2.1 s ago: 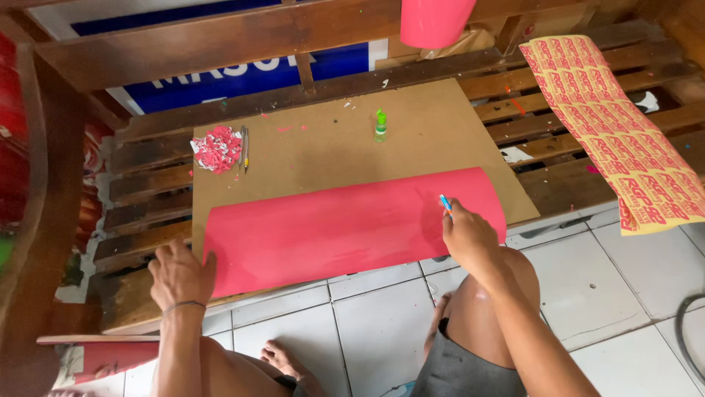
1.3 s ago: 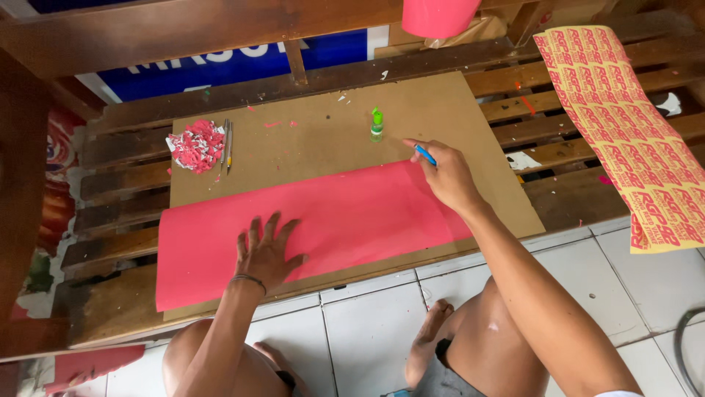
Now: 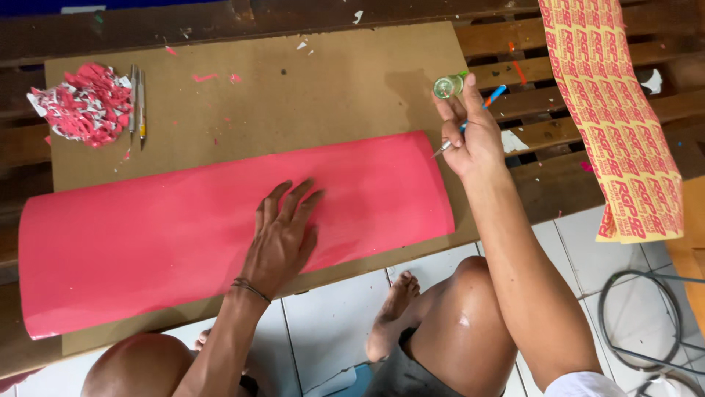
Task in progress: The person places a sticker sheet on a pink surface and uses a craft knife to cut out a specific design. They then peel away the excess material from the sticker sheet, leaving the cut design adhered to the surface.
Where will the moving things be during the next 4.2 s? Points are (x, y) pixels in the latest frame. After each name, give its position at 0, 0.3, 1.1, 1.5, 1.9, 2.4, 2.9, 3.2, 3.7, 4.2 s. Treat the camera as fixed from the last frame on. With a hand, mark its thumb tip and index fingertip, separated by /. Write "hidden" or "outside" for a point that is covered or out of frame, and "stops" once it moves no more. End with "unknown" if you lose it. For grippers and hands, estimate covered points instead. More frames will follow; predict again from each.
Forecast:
blue craft knife: (471, 120) (474, 131) (452, 250) (419, 260) (436, 275) (411, 245) (440, 233) (452, 269) (429, 222) (500, 163)
small bottle with green flip cap: (448, 86) (462, 118) (463, 131) stops
left hand: (311, 225)/(321, 194) (378, 246)/(381, 218) (380, 239)/(383, 215) (380, 238)/(384, 215) (375, 232)/(384, 213) (373, 236)/(377, 208) stops
right hand: (472, 78)/(459, 79) (454, 121)/(476, 102) (457, 246)/(434, 214) (422, 258)/(407, 242) (440, 272)/(416, 240) (414, 246)/(399, 221) (442, 236)/(423, 206) (462, 270)/(442, 235) (429, 225)/(409, 201) (479, 142)/(491, 119)

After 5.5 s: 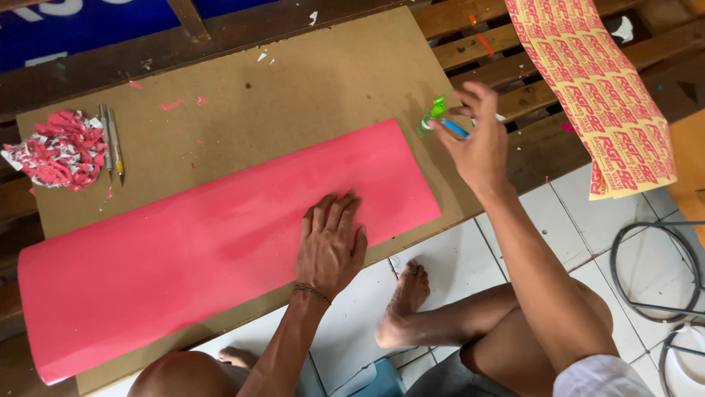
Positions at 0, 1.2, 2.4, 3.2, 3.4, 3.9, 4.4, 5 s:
blue craft knife: (459, 131) (388, 247) (400, 225) (441, 227) (405, 271) (442, 222) (515, 206) (468, 194)
left hand: (361, 230)/(359, 202) (359, 228)/(355, 201) (358, 233)/(356, 203) (356, 232)/(354, 203) (354, 235)/(353, 205) (352, 231)/(353, 202) (381, 225)/(363, 189) (381, 235)/(352, 206)
right hand: (428, 126)/(466, 85) (388, 248)/(375, 234) (403, 222)/(386, 212) (444, 228)/(426, 198) (408, 258)/(381, 239) (447, 223)/(427, 197) (525, 183)/(492, 162) (462, 172)/(433, 188)

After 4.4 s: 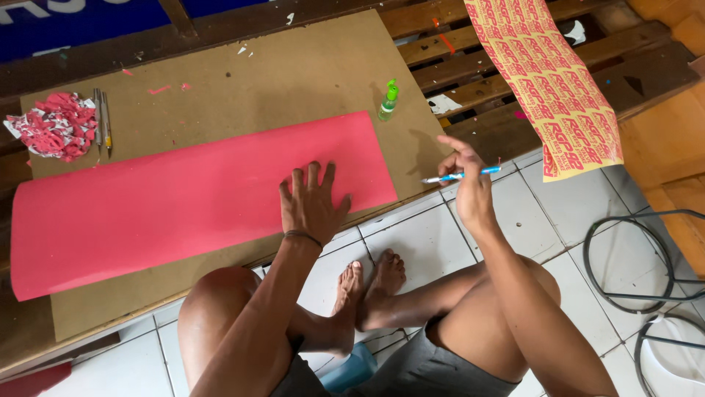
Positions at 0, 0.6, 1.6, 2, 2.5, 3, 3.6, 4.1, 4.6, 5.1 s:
pink vinyl sticker sheet: (211, 201) (218, 215) (197, 215) stops
blue craft knife: (460, 175) (423, 169) (417, 173) (416, 171) (417, 170) (420, 164) (406, 158) (406, 158) (419, 157) (420, 180)
left hand: (347, 200)/(331, 167) (347, 208)/(320, 181) (362, 202)/(359, 182) (361, 202)/(358, 183) (361, 202)/(359, 183) (361, 202)/(354, 179) (362, 201)/(354, 178) (361, 201)/(354, 177) (361, 202)/(354, 177) (367, 200)/(368, 182)
right hand: (466, 152)/(440, 137) (416, 148)/(393, 165) (387, 185)/(385, 181) (386, 185)/(384, 180) (386, 184)/(383, 179) (390, 168)/(385, 167) (378, 164)/(375, 161) (378, 164)/(374, 162) (387, 161)/(383, 159) (393, 182)/(390, 183)

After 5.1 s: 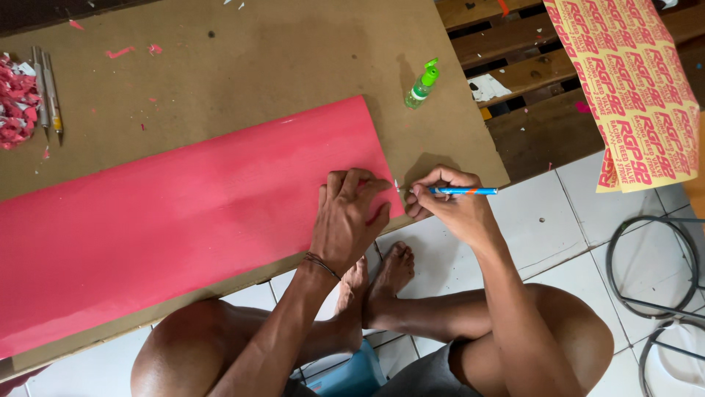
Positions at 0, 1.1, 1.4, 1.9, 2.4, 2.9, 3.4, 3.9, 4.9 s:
left hand: (383, 210)/(386, 189) (387, 207)/(389, 198) (385, 208)/(384, 203) (381, 210)/(380, 207) (378, 210)/(377, 206) (384, 211)/(380, 201) stops

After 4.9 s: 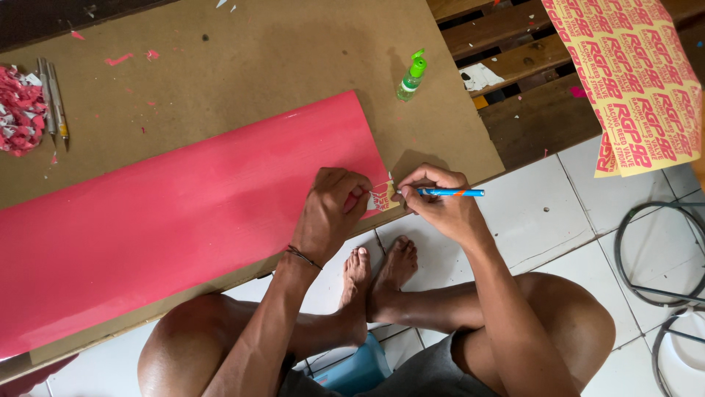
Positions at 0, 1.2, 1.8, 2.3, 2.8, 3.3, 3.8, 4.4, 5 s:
blue craft knife: (441, 193) (436, 191) (440, 196) (433, 195) (431, 195) (431, 194) (431, 194) (429, 194) (422, 191)
left hand: (365, 199)/(368, 192) (366, 202)/(365, 195) (366, 209)/(361, 202) (359, 209)/(352, 203) (350, 202)/(351, 196) (344, 200)/(347, 189) (337, 199)/(343, 190) (343, 208)/(340, 204) (347, 221)/(347, 216)
right hand: (408, 193)/(402, 189) (403, 193)/(398, 187) (400, 196)/(396, 193) (399, 195)/(394, 193) (397, 195)/(394, 192) (398, 194)/(394, 192) (399, 194)/(392, 192) (393, 190)/(390, 188) (388, 198)/(386, 195)

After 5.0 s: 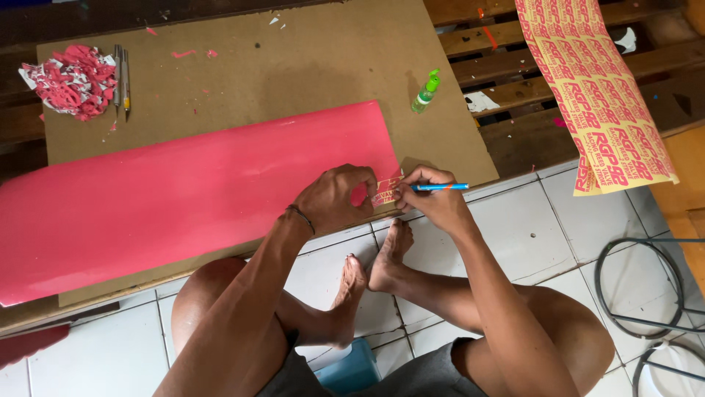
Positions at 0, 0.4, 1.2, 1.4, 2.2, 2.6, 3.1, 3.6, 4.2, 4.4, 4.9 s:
blue craft knife: (432, 187) (430, 185) (430, 193) (431, 192) (431, 193) (429, 193) (444, 193) (419, 225) (416, 228) (414, 227) (428, 207)
left hand: (368, 202)/(369, 197) (368, 200)/(367, 194) (363, 192)/(368, 194) (365, 191)/(369, 195) (364, 200)/(370, 190) stops
right hand: (402, 191)/(400, 189) (401, 189)/(397, 187) (401, 193)/(399, 190) (402, 194)/(398, 191) (399, 195)/(398, 191) (399, 196)/(398, 192) (413, 179)/(405, 176) (388, 205)/(382, 201) (388, 209)/(383, 199) (387, 209)/(384, 198) (396, 201)/(394, 198)

